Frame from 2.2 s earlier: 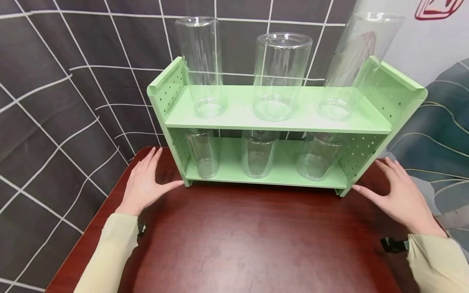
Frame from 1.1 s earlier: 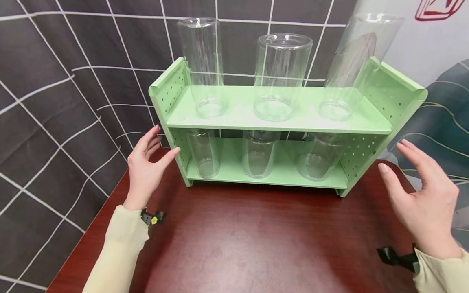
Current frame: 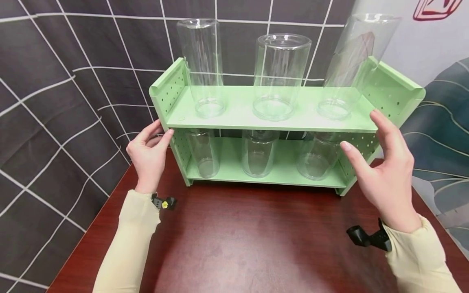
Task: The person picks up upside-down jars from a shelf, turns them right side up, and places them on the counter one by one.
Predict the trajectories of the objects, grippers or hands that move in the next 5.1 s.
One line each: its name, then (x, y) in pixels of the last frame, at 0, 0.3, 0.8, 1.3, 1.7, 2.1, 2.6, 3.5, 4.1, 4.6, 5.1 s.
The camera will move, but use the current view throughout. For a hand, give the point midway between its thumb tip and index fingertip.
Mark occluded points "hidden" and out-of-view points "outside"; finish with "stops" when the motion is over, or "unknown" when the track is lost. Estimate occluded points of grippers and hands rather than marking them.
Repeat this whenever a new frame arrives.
tall narrow clear plastic jar: (353, 67) (353, 67) (353, 67) (356, 65) (369, 63) (380, 65) (380, 82) (298, 157) (275, 182) (262, 199) (259, 204)
right hand: (362, 128) (362, 115) (353, 89) (352, 88) (360, 90) (367, 102) (363, 126) (308, 176) (292, 194) (278, 200) (264, 203)

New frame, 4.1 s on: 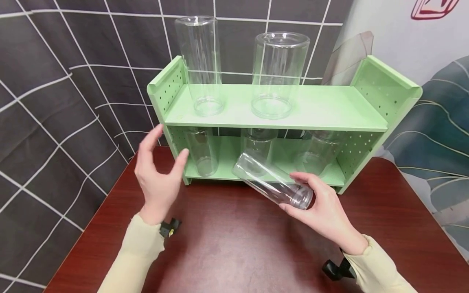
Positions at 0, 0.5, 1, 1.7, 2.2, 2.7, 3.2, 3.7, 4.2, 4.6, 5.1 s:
tall narrow clear plastic jar: (273, 181) (260, 198) (257, 202) (224, 192) (174, 176) (142, 164) (140, 157) (146, 155) (151, 156) stops
left hand: (175, 137) (248, 195) (250, 202) (225, 193) (180, 180) (149, 168) (146, 164) (148, 157) (151, 157) (149, 157) (142, 152)
right hand: (290, 192) (276, 198) (262, 201) (304, 174) (377, 144) (400, 124) (399, 109) (402, 108) (398, 111) stops

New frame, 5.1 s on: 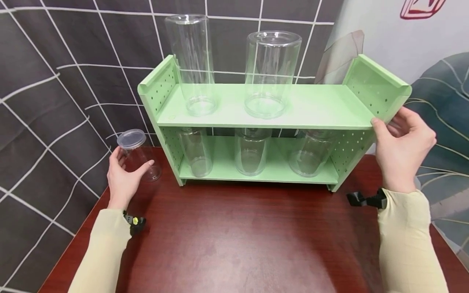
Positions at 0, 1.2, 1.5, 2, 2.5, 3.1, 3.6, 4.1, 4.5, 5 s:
wide clear plastic jar: (270, 75) (270, 75) (270, 75) (270, 75) (270, 75) (271, 75) (261, 70) (254, 77) (248, 97) (244, 134)
left hand: (135, 153) (192, 140) (220, 123) (247, 96) (253, 87) (265, 92) (258, 87) (250, 96) (246, 116) (243, 156)

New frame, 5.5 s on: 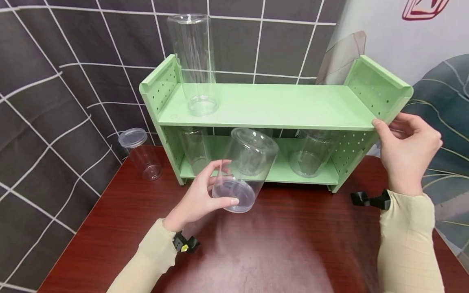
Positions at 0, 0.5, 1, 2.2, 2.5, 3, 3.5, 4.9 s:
wide clear plastic jar: (245, 170) (248, 193) (252, 202) (257, 207) (261, 203) (270, 199) (282, 192) (395, 172)
left hand: (237, 182) (236, 193) (239, 197) (250, 189) (223, 168) (161, 136) (161, 111) (159, 107)
right hand: (390, 115) (391, 113) (357, 137) (265, 211) (268, 208) (278, 204) (289, 199) (400, 182)

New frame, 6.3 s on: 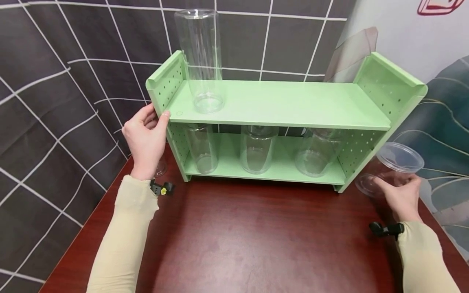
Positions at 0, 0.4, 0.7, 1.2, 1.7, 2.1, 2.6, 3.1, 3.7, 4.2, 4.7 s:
tall narrow clear plastic jar: (202, 63) (202, 63) (202, 63) (202, 63) (202, 63) (202, 63) (202, 63) (202, 63) (205, 60) (233, 55) (279, 108)
right hand: (390, 177) (395, 171) (423, 157) (415, 136) (360, 111) (291, 82) (228, 74) (210, 81) (211, 81) (235, 87) (273, 139)

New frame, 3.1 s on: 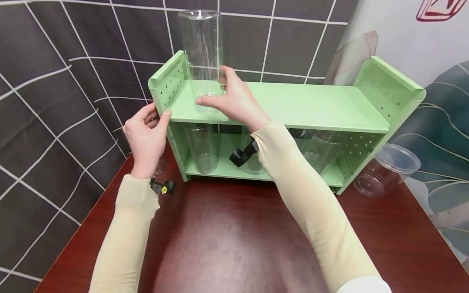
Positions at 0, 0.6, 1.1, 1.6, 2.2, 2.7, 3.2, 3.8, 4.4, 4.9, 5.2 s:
tall narrow clear plastic jar: (204, 63) (207, 61) (235, 56) (280, 108) (297, 165) (291, 178) (270, 196) (266, 205) (222, 187) (176, 177) (148, 174)
right hand: (212, 81) (213, 81) (237, 88) (274, 140) (296, 183) (303, 194) (289, 203) (270, 203) (331, 161) (398, 123) (394, 117)

